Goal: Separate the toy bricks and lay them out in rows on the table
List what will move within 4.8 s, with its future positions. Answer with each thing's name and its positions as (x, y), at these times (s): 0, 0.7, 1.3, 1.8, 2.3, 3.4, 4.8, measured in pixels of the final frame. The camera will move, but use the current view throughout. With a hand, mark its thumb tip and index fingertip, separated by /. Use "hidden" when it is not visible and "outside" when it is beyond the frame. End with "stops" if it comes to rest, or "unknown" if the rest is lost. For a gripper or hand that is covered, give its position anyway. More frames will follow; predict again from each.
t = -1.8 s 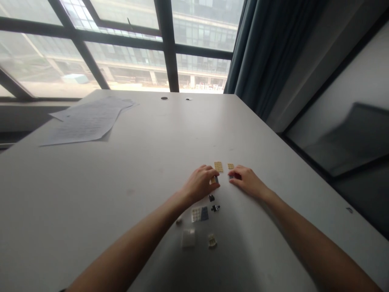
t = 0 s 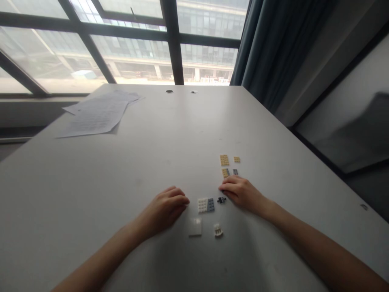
small white brick: (187, 204) (220, 184) (242, 170) stops
white and gray studded plates: (206, 205) (206, 205) (207, 204) (208, 203) (218, 196) (232, 187) (232, 187)
black cross-shaped piece: (222, 200) (222, 200) (222, 200) hidden hidden (241, 189) (248, 185)
left hand: (185, 203)/(189, 205) (242, 168)/(244, 169) (204, 209)/(206, 197) (216, 258)/(215, 213) (232, 247)/(225, 205) (211, 204)/(212, 187) (187, 208)/(190, 197)
right hand: (224, 191)/(219, 192) (254, 172)/(250, 169) (231, 201)/(225, 194) (226, 211)/(217, 207) (233, 208)/(223, 201) (245, 192)/(240, 186) (249, 188)/(246, 186)

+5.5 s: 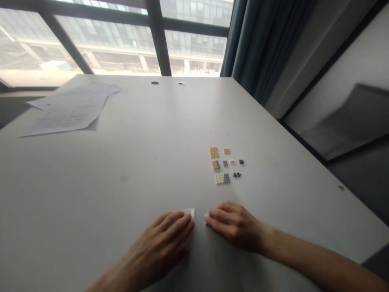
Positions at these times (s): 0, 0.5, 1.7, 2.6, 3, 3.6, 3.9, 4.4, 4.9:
white square tile: (189, 214) (227, 190) (225, 198) hidden hidden (129, 200) hidden hidden hidden
white curved piece: (207, 217) (239, 186) (103, 187) stops
left hand: (185, 243)/(196, 226) (233, 220)/(234, 201) outside/(138, 240) (229, 162)/(226, 148) (174, 184)/(176, 163) (118, 220)/(109, 185) (122, 214)/(110, 180) (106, 185)/(94, 168) (87, 199)/(83, 175)
right hand: (217, 226)/(207, 223) (247, 190)/(239, 188) unknown

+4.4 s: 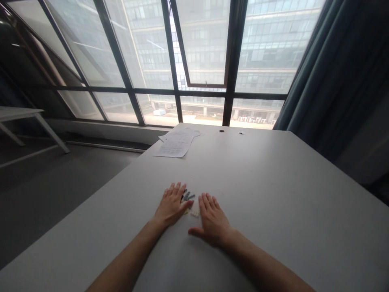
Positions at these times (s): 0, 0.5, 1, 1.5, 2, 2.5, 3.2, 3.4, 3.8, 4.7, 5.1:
wide tan plate: (177, 212) (177, 212) (177, 212) (177, 212) (177, 212) (177, 212) (177, 212) (177, 212) (177, 212) (177, 212) (230, 211)
left hand: (192, 202)/(186, 185) (185, 208)/(182, 188) (188, 215)/(184, 192) (173, 200)/(165, 183) outside/(233, 244) outside/(233, 245) (191, 201)/(184, 183) (195, 201)/(193, 185) (242, 207)/(241, 191) (225, 209)/(228, 204) (224, 209)/(226, 210)
right hand: (188, 225)/(199, 195) (181, 216)/(190, 187) (185, 204)/(194, 187) (250, 199)/(238, 189) outside/(261, 267) outside/(265, 278) (207, 231)/(211, 199) (192, 215)/(197, 190) (237, 212)/(237, 194) (239, 217)/(239, 193) (241, 234)/(238, 215)

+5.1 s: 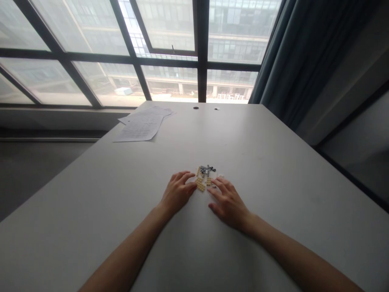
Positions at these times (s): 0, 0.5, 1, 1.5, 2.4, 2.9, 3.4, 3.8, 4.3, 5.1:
wide tan plate: (200, 187) (197, 185) (207, 199) (210, 205) (200, 203) (191, 199) (191, 197) (190, 203) stops
thin tan strip: hidden hidden hidden hidden hidden (201, 185) (198, 189) (205, 192) (204, 202) (205, 198)
left hand: (195, 185)/(197, 186) (198, 190)/(194, 183) (206, 205)/(205, 196) (205, 212)/(208, 214) (201, 208)/(202, 193) (189, 203)/(194, 193) (191, 201)/(194, 193) (198, 204)/(199, 191) (203, 207)/(205, 196) (192, 206)/(192, 189)
right hand: (211, 204)/(208, 188) (210, 203)/(207, 189) (208, 201)/(206, 198) (214, 201)/(211, 200) (204, 212)/(201, 205) (205, 204)/(201, 194) (203, 194)/(201, 196) (210, 194)/(209, 193) (206, 206)/(206, 202) (209, 205)/(202, 192)

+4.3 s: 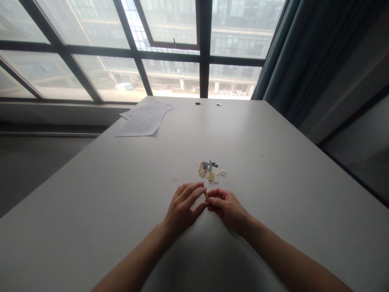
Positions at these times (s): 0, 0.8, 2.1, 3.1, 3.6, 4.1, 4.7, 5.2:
thin tan strip: (206, 196) (207, 193) (202, 198) (197, 194) stops
left hand: (204, 202)/(207, 191) (193, 200)/(194, 183) (194, 203)/(195, 190) (194, 203)/(194, 190) (195, 203)/(195, 190) (195, 202)/(195, 188) (203, 180)/(205, 171) (198, 170)/(201, 162)
right hand: (208, 200)/(208, 197) (210, 200)/(204, 187) (201, 206)/(204, 192) (203, 198)/(198, 189) (199, 202)/(196, 189) (199, 201)/(197, 187) (222, 196)/(219, 187) (222, 195)/(218, 188)

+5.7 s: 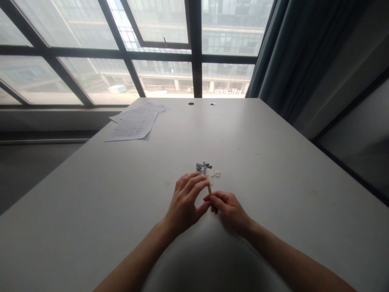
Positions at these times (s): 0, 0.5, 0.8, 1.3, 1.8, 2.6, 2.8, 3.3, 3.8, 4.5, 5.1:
thin tan strip: (210, 189) (212, 194) (210, 200) (207, 209) (203, 200) (194, 199) stops
left hand: (209, 198)/(210, 184) (207, 198)/(206, 194) (206, 194)/(204, 192) (208, 199)/(200, 198) (188, 207)/(187, 186) (190, 207)/(191, 192) (190, 207)/(190, 192) (190, 208)/(190, 189) (189, 208)/(189, 193) (190, 208)/(189, 189) (198, 178)/(198, 176)
right hand: (210, 196)/(205, 202) (217, 198)/(216, 197) (215, 209)/(210, 204) (209, 220)/(203, 198) (203, 212)/(203, 195) (196, 205)/(194, 192) (196, 205)/(194, 192) (198, 204)/(197, 187) (194, 208)/(196, 193) (197, 203)/(197, 186) (218, 197)/(216, 187)

